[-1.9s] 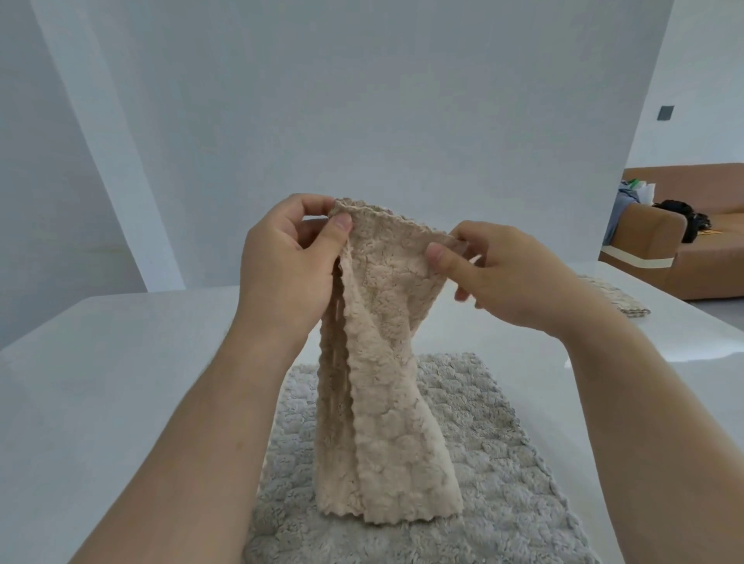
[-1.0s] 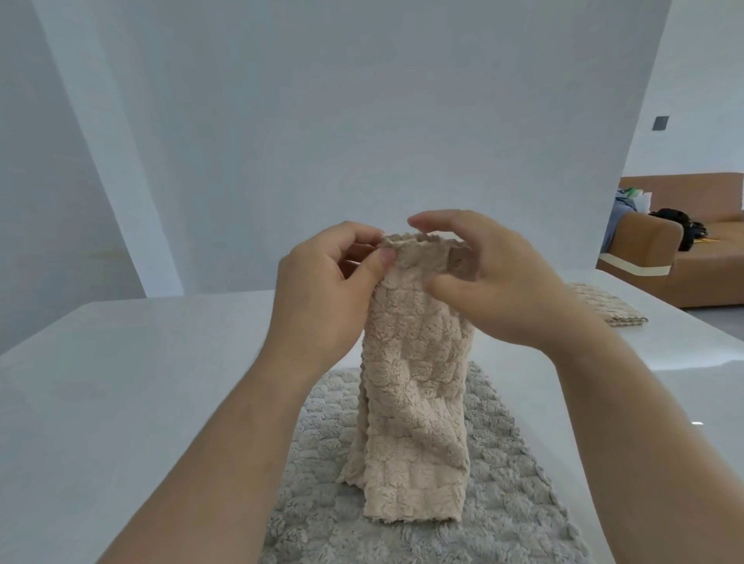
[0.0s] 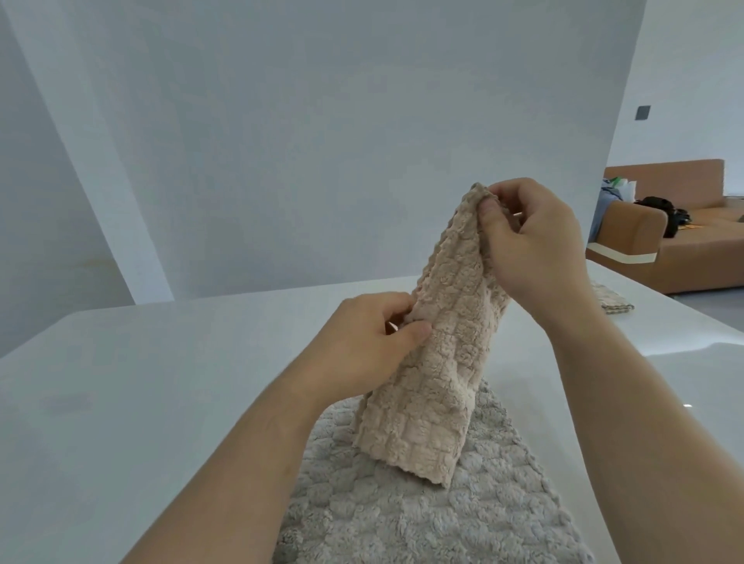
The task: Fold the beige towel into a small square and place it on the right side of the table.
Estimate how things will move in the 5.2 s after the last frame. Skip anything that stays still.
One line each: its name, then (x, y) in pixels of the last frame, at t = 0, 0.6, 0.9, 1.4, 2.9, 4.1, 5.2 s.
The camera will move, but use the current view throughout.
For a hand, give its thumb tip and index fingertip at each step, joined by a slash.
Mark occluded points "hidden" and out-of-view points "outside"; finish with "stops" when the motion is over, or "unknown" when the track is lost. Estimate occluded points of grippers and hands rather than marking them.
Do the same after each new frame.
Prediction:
beige towel: (444, 343) (444, 313) (421, 296) (407, 298) (403, 399) (396, 408) (391, 407)
left hand: (432, 322)/(405, 342) (366, 354)/(381, 344) (334, 293)/(335, 293) (326, 278)/(322, 255) (311, 417)/(310, 400) (371, 394)/(351, 365) (296, 382)/(294, 377)
right hand: (487, 197)/(481, 198) (526, 202)/(522, 203) (529, 215)/(524, 212) (525, 234)/(509, 228) (527, 387)/(505, 391) (431, 383)/(438, 355) (477, 364)/(480, 360)

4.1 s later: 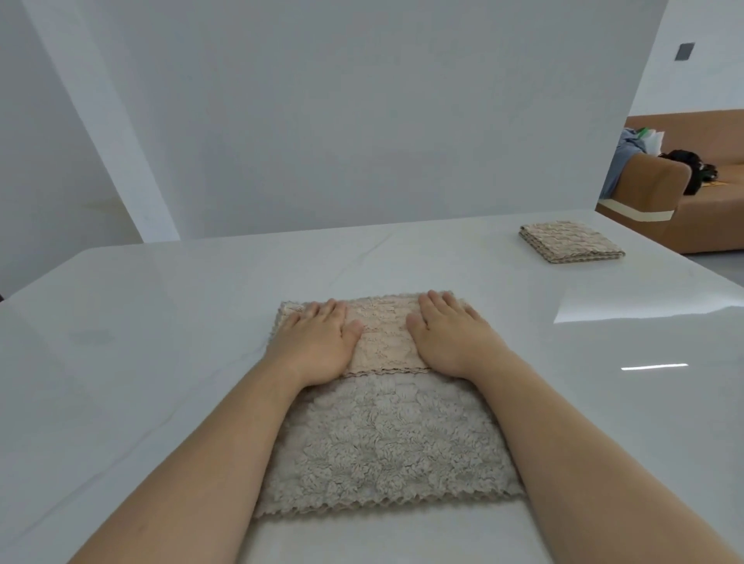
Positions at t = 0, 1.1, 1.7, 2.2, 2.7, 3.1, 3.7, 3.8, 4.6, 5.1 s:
beige towel: (381, 334) (376, 332) (381, 281) (363, 262) (348, 251) (355, 261) (324, 251) (316, 254) (325, 246) (319, 244)
left hand: (358, 319)/(342, 296) (291, 308)/(289, 304) (295, 227)/(270, 218) (298, 212)/(290, 207) (317, 204)/(334, 199) (368, 182)/(370, 192) (315, 181)/(318, 179) (305, 182)/(311, 182) (304, 179)/(296, 147) (304, 175)/(297, 143)
right hand: (413, 312)/(424, 290) (458, 296)/(462, 294) (474, 233)/(472, 212) (436, 217)/(410, 226) (427, 226)/(370, 226) (363, 197)/(370, 209) (357, 245)/(380, 248) (351, 255)/(370, 251) (365, 213)/(373, 193) (362, 224)/(363, 203)

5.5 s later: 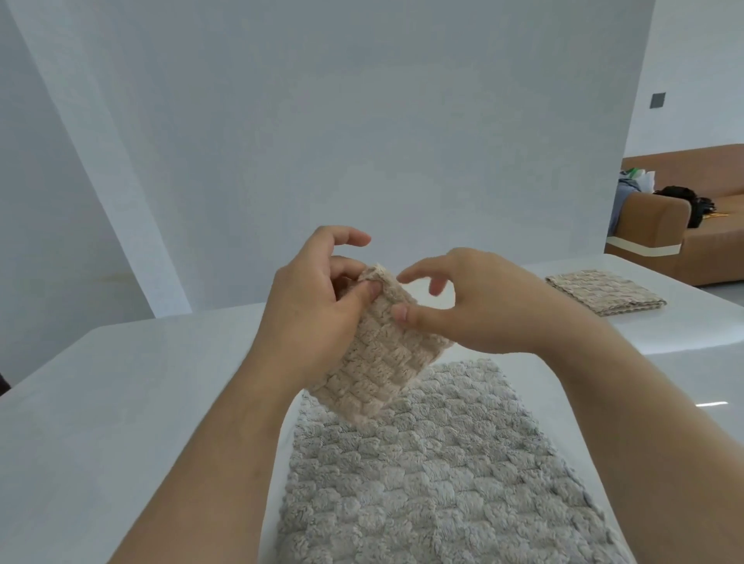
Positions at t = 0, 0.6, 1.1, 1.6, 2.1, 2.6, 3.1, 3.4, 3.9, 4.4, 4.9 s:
beige towel: (377, 352) (425, 333) (421, 357) (425, 348) (459, 314) (474, 321) (494, 338) (477, 345) (478, 367) (485, 368) (478, 360)
left hand: (378, 278)/(369, 237) (391, 319)/(379, 271) (415, 312)/(393, 250) (418, 310)/(391, 261) (398, 326)/(438, 313) (452, 358)/(439, 346) (470, 367)/(440, 352) (473, 393)/(447, 370) (459, 394)/(463, 382) (464, 402)/(474, 376) (462, 370)/(466, 357)
right hand: (390, 305)/(394, 279) (439, 266)/(450, 266) (428, 302)/(399, 288) (424, 290)/(408, 289) (476, 262)/(457, 266) (481, 259)/(460, 264) (470, 255)/(466, 271) (451, 252)/(452, 276) (436, 277)/(446, 290) (441, 284)/(455, 293) (442, 273)/(453, 290)

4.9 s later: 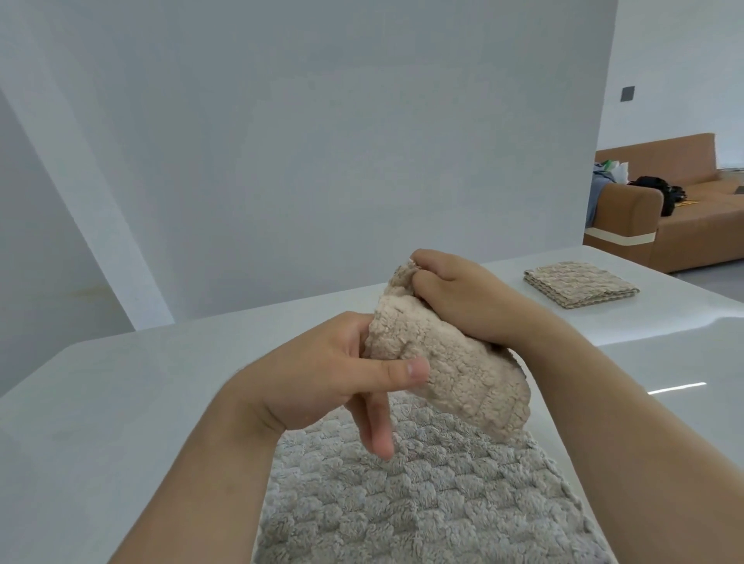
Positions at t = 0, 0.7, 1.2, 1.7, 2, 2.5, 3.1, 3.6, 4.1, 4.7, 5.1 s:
beige towel: (451, 358) (448, 357) (455, 364) (453, 358) (451, 361) (445, 354) (423, 344) (409, 343) (405, 323) (422, 310) (433, 298)
left hand: (432, 370)/(438, 356) (417, 346)/(430, 324) (402, 354)/(420, 362) (418, 353)/(437, 326) (413, 345)/(409, 338) (415, 342)/(402, 363) (408, 354)/(379, 364) (390, 363)/(368, 364) (379, 326)/(360, 338) (392, 300)/(347, 280) (416, 333)/(398, 289)
right hand: (415, 273)/(425, 289) (408, 278)/(421, 295) (417, 285)/(422, 297) (422, 280)/(434, 290) (423, 281)/(431, 293) (434, 279)/(440, 293) (420, 268)/(409, 275) (415, 274)/(404, 277) (413, 259)/(408, 254) (438, 245)/(442, 231) (455, 245)/(461, 236)

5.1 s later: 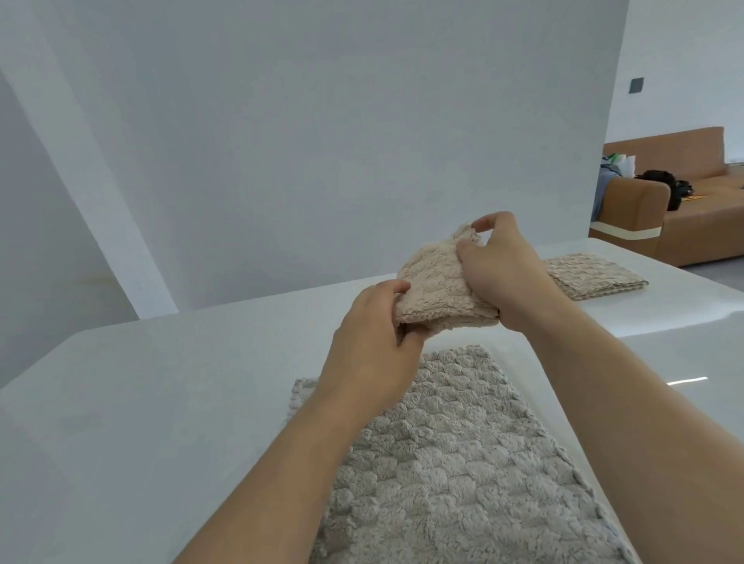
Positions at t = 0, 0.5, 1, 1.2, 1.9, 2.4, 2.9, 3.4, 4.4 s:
beige towel: (444, 286) (444, 295) (568, 336) (677, 360) outside outside outside outside outside
left hand: (428, 321)/(409, 277) (401, 317)/(407, 281) (481, 348)/(531, 315) (646, 409)/(628, 324) outside/(721, 351) outside outside outside (681, 348)/(689, 342)
right hand: (467, 233)/(473, 224) (464, 241)/(469, 235) (561, 287)/(569, 273) (638, 320)/(644, 289) outside outside outside outside outside

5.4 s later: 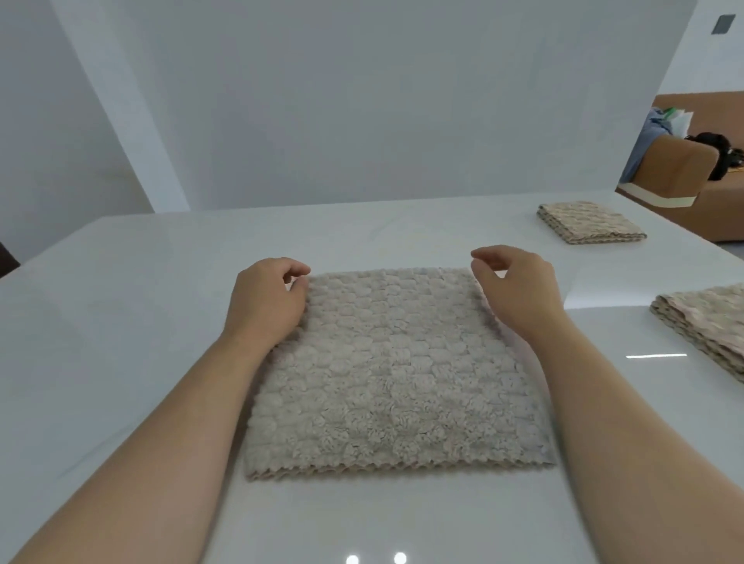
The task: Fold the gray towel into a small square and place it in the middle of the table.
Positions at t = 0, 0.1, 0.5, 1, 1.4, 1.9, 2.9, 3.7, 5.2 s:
gray towel: (393, 361) (393, 361) (393, 361) (391, 359) (391, 359) (390, 362) (394, 379) (396, 383) (403, 274)
left hand: (300, 277)/(308, 270) (301, 278)/(307, 270) (309, 287)/(304, 272) (309, 287)/(314, 268) (313, 291)/(312, 262) (312, 282)/(321, 279) (359, 320)/(328, 327) (388, 355)/(376, 347) (366, 292)/(353, 250)
right hand: (480, 257)/(473, 252) (480, 261)/(474, 255) (469, 271)/(474, 263) (459, 280)/(457, 273) (462, 270)/(455, 259) (472, 274)/(461, 266) (456, 282)/(432, 278) (434, 311)/(433, 318) (446, 283)/(453, 251)

